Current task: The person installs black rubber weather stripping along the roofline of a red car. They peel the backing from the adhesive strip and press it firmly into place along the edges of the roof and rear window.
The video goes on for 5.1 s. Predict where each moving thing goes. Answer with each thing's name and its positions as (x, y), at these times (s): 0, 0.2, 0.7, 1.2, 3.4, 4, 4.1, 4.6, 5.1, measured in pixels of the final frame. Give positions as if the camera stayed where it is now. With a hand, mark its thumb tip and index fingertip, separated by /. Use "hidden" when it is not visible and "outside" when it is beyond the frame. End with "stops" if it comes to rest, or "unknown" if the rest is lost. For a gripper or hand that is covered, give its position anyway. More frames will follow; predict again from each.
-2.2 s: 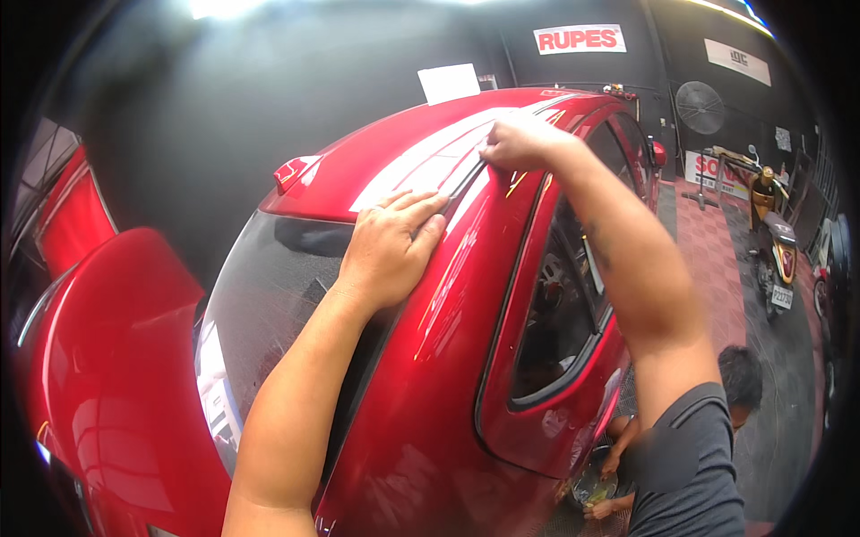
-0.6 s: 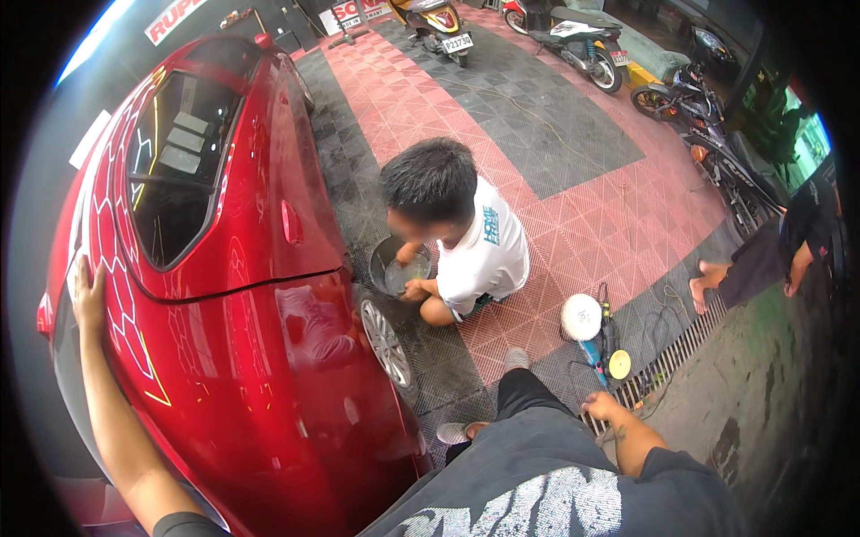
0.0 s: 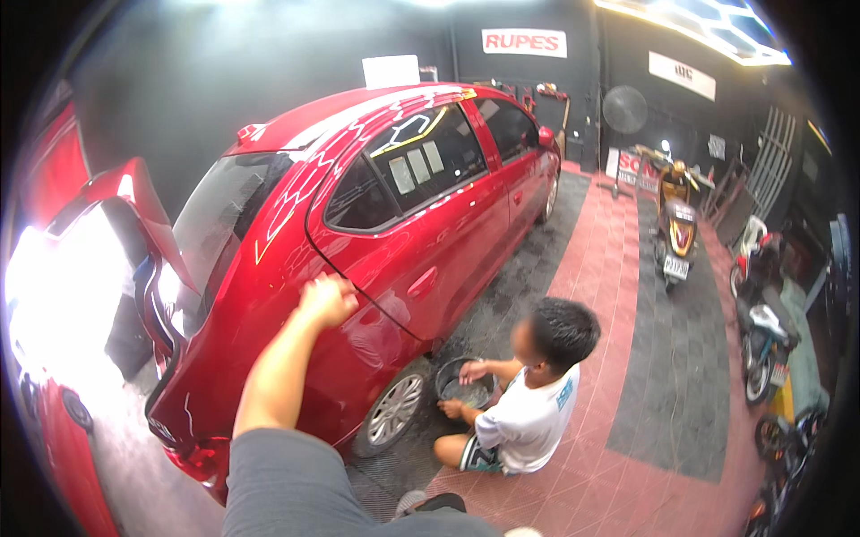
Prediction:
long black rubber trim strip: (394, 104) (394, 104) (394, 104) (394, 104) (394, 104) (394, 86) (398, 87) stops
left hand: (355, 302)/(350, 289) (391, 411)/(385, 405) (498, 447)/(487, 444) (544, 429)/(529, 429) (367, 114)/(357, 128) (320, 93)/(307, 110) (319, 92)/(308, 109) (318, 65)/(310, 77) (330, 49)/(327, 58)
right hand: outside (594, 530)/(598, 527) (654, 421)/(655, 414) (651, 386)/(650, 388) (491, 103)/(486, 95) (453, 69)/(449, 65) (454, 69)/(450, 65) (437, 70)/(428, 65) (438, 70)/(429, 68)

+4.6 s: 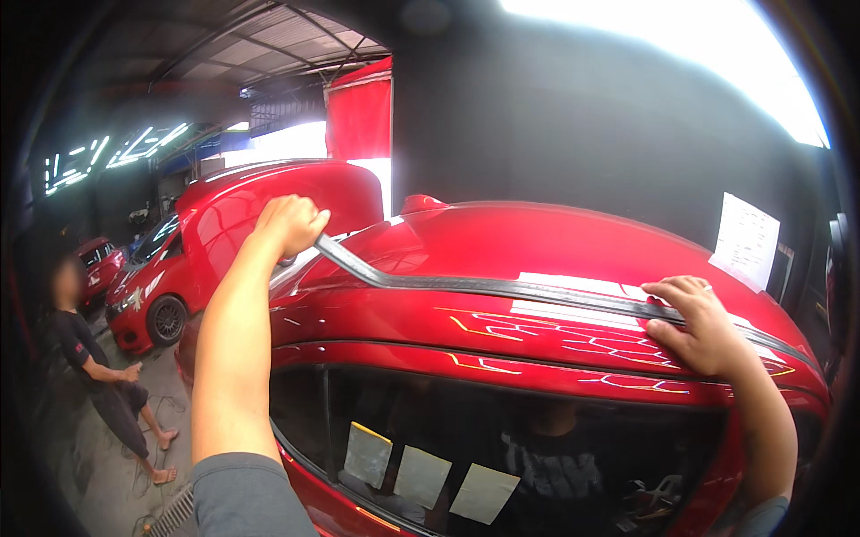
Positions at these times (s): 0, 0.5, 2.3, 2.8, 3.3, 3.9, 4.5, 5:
long black rubber trim strip: (591, 301) (593, 300) (824, 194) hidden hidden hidden hidden hidden
left hand: (326, 214)/(305, 232) (329, 191)/(304, 211) unknown
right hand: (655, 326)/(655, 293) (654, 329)/(652, 304) (822, 235)/(818, 270) unknown

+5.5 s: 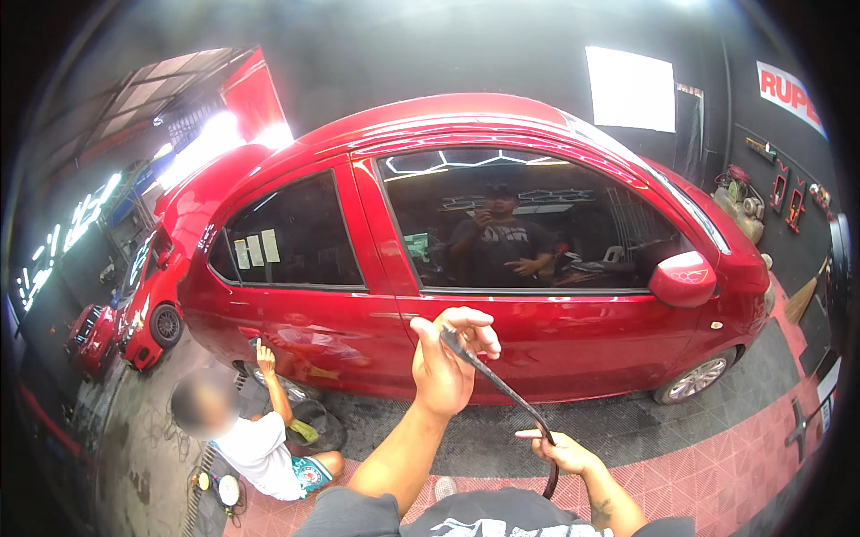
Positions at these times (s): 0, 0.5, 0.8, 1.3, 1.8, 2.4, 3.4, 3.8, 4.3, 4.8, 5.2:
long black rubber trim strip: (535, 416) (531, 421) (524, 427) (522, 427) (526, 434) (527, 428) (512, 414) (516, 399) (647, 367) (710, 347) (794, 345)
left hand: (409, 322)/(485, 317) (487, 320)/(484, 280) (477, 313)/(471, 277) (454, 314)/(463, 292) (449, 313)/(467, 311) (457, 311)/(474, 312) (425, 278)/(432, 268) (409, 292)/(420, 258) (700, 389)/(710, 407) (748, 301)/(757, 327) (812, 310)/(814, 325)
right hand: (538, 442)/(517, 436) (542, 449)/(506, 453) (542, 452)/(507, 457) (541, 454)/(514, 458) (540, 458)/(516, 462) (535, 455)/(515, 457) (533, 484)/(539, 484) (565, 478)/(570, 477) (639, 480)/(644, 480) (677, 494)/(679, 500) (749, 476)/(743, 489)

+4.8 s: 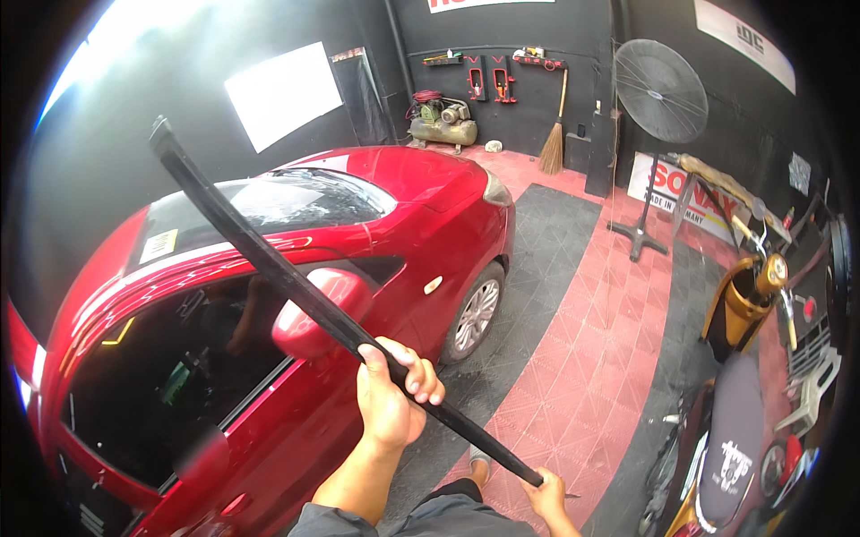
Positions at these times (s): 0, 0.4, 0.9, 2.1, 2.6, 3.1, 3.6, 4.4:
long black rubber trim strip: (396, 373) (554, 236) (571, 159) (521, 78) (459, 80) (408, 87) (367, 96) (273, 127)
left hand: (360, 345)/(407, 360) (548, 199)/(567, 210) (577, 136)/(576, 139) (531, 100)/(523, 98) (483, 119)/(481, 121) (434, 133)/(432, 135) (387, 141)/(385, 143) (303, 168)/(300, 172)
right hand: (520, 478)/(528, 478) (603, 389)/(610, 397) (624, 265)/(626, 278) (524, 88)/(519, 93) (475, 55)/(470, 54) unknown

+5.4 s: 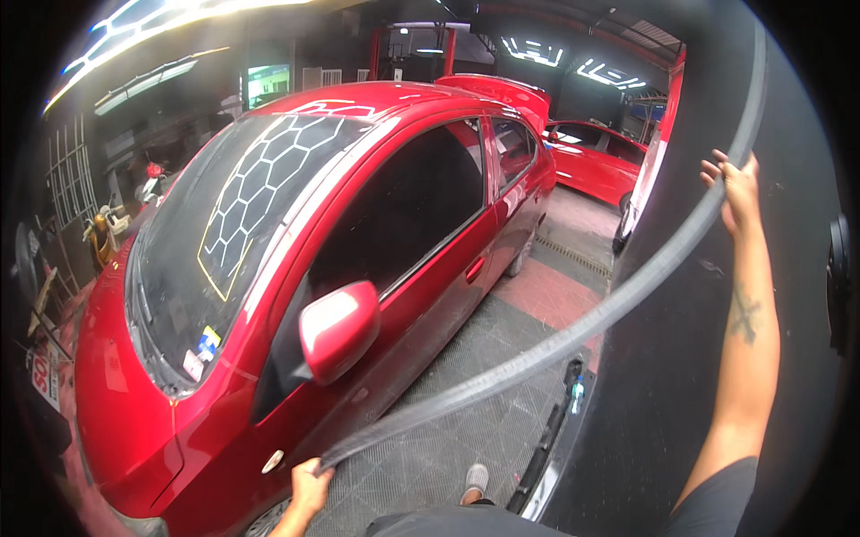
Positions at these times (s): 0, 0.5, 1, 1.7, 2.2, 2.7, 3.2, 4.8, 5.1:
long black rubber trim strip: (591, 324) (506, 156) (430, 116) (462, 104) (471, 104) (427, 111) (460, 83) stops
left hand: (332, 472)/(324, 476) (189, 355)/(180, 361) unknown
right hand: (723, 160)/(737, 147) (580, 105)/(587, 105) (525, 75)/(525, 77) (499, 96)/(507, 100) (497, 106)/(507, 107) (484, 79)/(483, 74) (425, 99)/(417, 93) stops

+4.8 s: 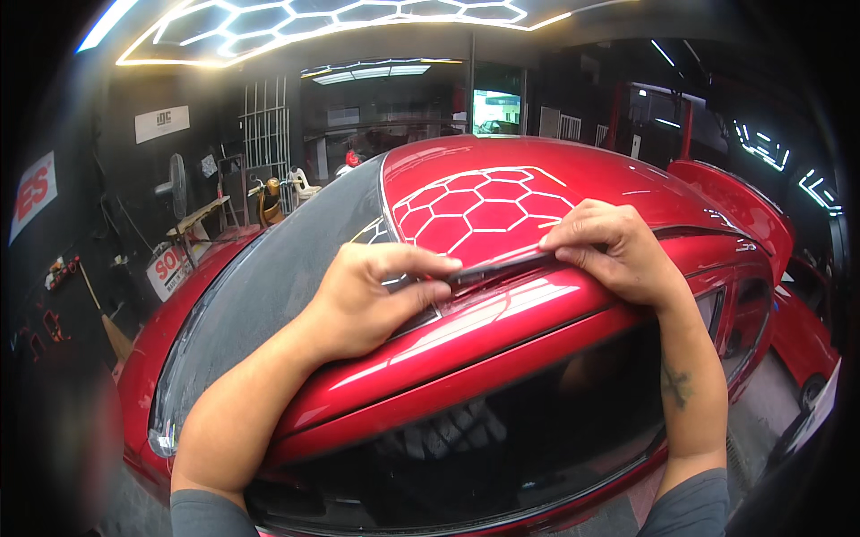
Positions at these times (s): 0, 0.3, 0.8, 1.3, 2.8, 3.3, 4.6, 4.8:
long black rubber trim strip: (668, 232) (672, 225) (677, 228) (678, 225) (627, 223) (601, 225) (632, 213) (639, 214)
left hand: (439, 290)/(452, 269) (437, 290)/(457, 270) (437, 278)/(447, 252) (430, 301)/(462, 286) (405, 324)/(456, 295) (422, 310)/(453, 291) (422, 315)/(448, 281) (425, 322)/(450, 292)
right hand: (560, 253)/(545, 241) (565, 255)/(548, 244) (561, 245)/(551, 234) (563, 258)/(552, 250) (490, 325)/(474, 282) (494, 328)/(465, 295) (524, 287)/(508, 270) (518, 285)/(504, 270)

